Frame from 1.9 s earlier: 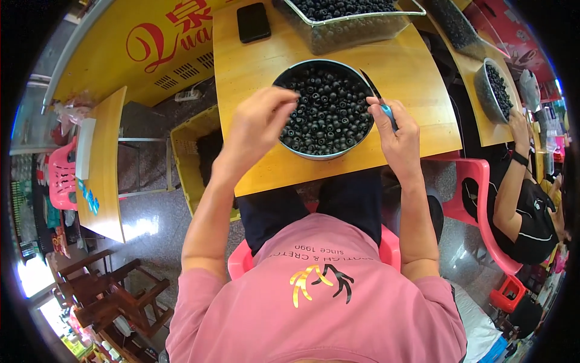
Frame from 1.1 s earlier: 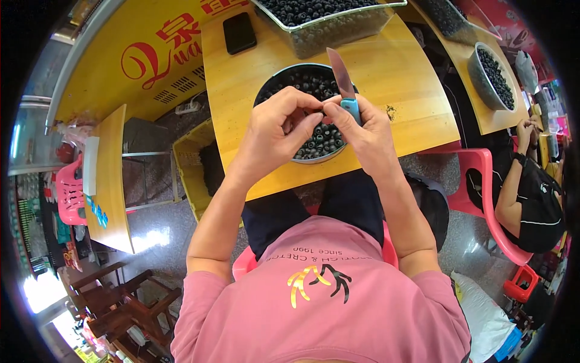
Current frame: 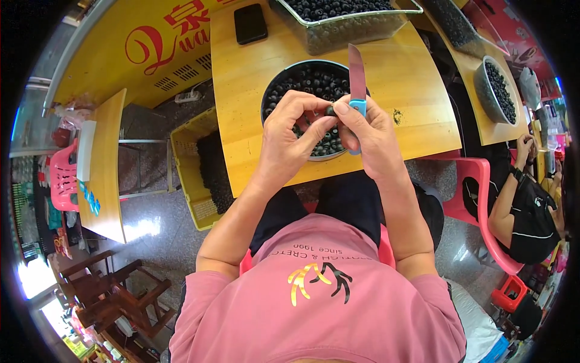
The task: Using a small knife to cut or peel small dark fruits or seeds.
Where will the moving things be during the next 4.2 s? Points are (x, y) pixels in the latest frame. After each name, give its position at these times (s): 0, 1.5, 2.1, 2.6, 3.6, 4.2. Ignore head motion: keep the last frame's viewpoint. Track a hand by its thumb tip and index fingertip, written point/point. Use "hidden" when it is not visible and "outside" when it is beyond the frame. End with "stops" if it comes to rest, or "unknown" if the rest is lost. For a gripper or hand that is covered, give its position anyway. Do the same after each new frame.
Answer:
small knife with blue handle: (358, 98) (351, 101) (361, 116) (401, 104) (373, 96) (345, 98)
small dark round fruit: (331, 111) (324, 118) (286, 133) hidden hidden hidden
small dark round fruit: hidden hidden hidden hidden (344, 108) (322, 101)
left hand: (332, 121)/(328, 108) (322, 127)/(324, 117) (280, 141)/(274, 131) (261, 119)/(259, 108) (337, 117)/(337, 103) (320, 110)/(320, 100)
right hand: (342, 104)/(338, 108) (345, 113)/(345, 110) (340, 121)/(338, 127) (384, 106)/(376, 113) (355, 106)/(349, 109) (341, 108)/(339, 104)

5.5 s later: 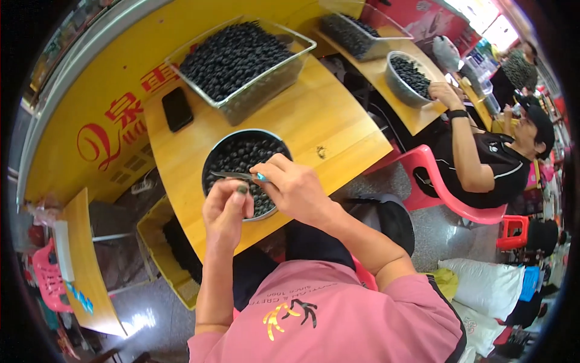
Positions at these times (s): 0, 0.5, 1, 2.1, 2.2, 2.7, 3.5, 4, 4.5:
small knife with blue handle: (249, 177) (246, 185) (242, 175) (300, 134) (303, 133) (314, 142) (273, 150) (269, 149) (252, 178)
small dark round fruit: (242, 189) (239, 190) (225, 197) hidden hidden hidden hidden hidden hidden
small dark round fruit: hidden hidden hidden hidden hidden hidden (249, 165) (245, 170) (242, 176)
left hand: (240, 193)/(242, 186) (236, 194)/(236, 190) (223, 202)/(222, 193) (157, 225)/(150, 218) (158, 223)/(151, 216) (240, 158)/(243, 146) (242, 169)/(243, 155) (248, 179)/(247, 165) (241, 183)/(241, 175)
right hand: (262, 181)/(260, 171) (255, 193)/(252, 184) (239, 200)/(239, 194) (290, 144)/(286, 153) (292, 143)/(289, 151) (302, 152)/(297, 158) (257, 167)/(256, 165) (252, 168)/(252, 167) (257, 182)/(256, 172)

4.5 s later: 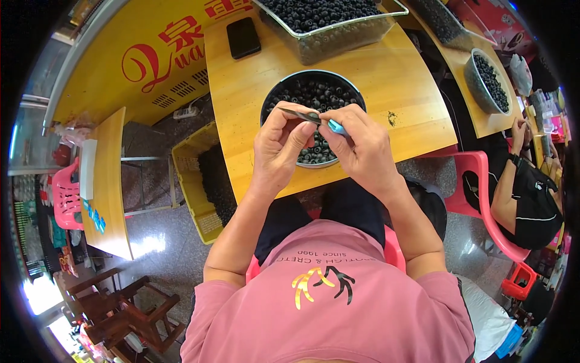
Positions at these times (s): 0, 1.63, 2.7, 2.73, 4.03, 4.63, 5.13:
small knife with blue handle: (324, 122) (378, 99) (344, 104) (345, 104) (350, 105) (330, 124) (342, 105)
small dark round fruit: (313, 117) (207, 151) hidden hidden hidden hidden hidden
small dark round fruit: hidden hidden (317, 123) (318, 123) (322, 121) (313, 120) (300, 146)
left hand: (310, 124)/(311, 116) (211, 152)/(204, 142) (322, 126)/(320, 114) (321, 127)/(319, 114) (320, 130)/(316, 118) (311, 127)/(311, 117) (299, 148)/(299, 140)
right hand: (328, 127)/(328, 117) (364, 103)/(356, 109) (328, 117)/(321, 116) (329, 116)/(322, 116) (333, 114)/(330, 120) (336, 127)/(333, 116) (341, 114)/(340, 109)

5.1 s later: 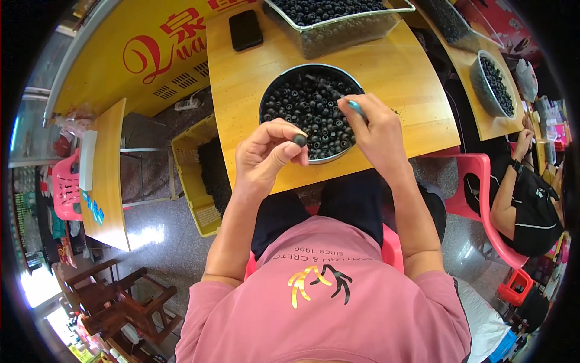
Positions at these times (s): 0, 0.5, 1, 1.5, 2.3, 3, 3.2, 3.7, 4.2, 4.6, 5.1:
small knife with blue handle: (345, 100) (319, 116) (374, 99) (375, 104) (348, 97) (326, 120) (330, 120) (331, 107) (370, 94) (374, 103) (349, 96)
small dark round fruit: hidden hidden hidden hidden (322, 112) (312, 111) (314, 113) (314, 136) hidden hidden hidden
left hand: (298, 142)/(299, 134) (292, 147)/(287, 133) (237, 130)/(235, 121) (314, 107)/(313, 99) (324, 122)/(323, 111) (310, 118)/(309, 109) (311, 119)/(309, 108) (310, 138)/(310, 126) (203, 147)/(198, 138) (308, 103)/(314, 98) (322, 112)/(323, 94)
right hand: (343, 109)/(343, 103) (306, 128)/(303, 135) (358, 105)/(352, 108) (359, 110)/(353, 111) (331, 105)/(333, 104) (332, 125)/(332, 114) (335, 123)/(334, 112) (342, 117)/(339, 107) (366, 100)/(367, 93) (370, 106)/(370, 100) (333, 105)/(328, 102)

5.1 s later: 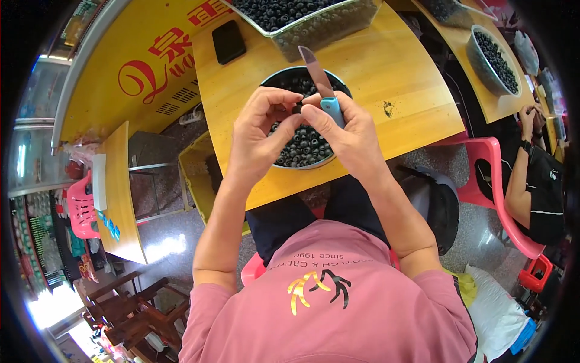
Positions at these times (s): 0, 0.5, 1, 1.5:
small knife with blue handle: (327, 96) (329, 106) (338, 118) (338, 133)
small dark round fruit: (298, 108) (301, 120) (308, 136) (309, 142)
left hand: (301, 118)/(299, 100) (302, 130)/(294, 115) (311, 145)/(302, 131) (310, 153)/(307, 140)
right hand: (310, 110)/(307, 106) (311, 115)/(306, 115) (320, 132)/(316, 133) (327, 149)/(324, 142)

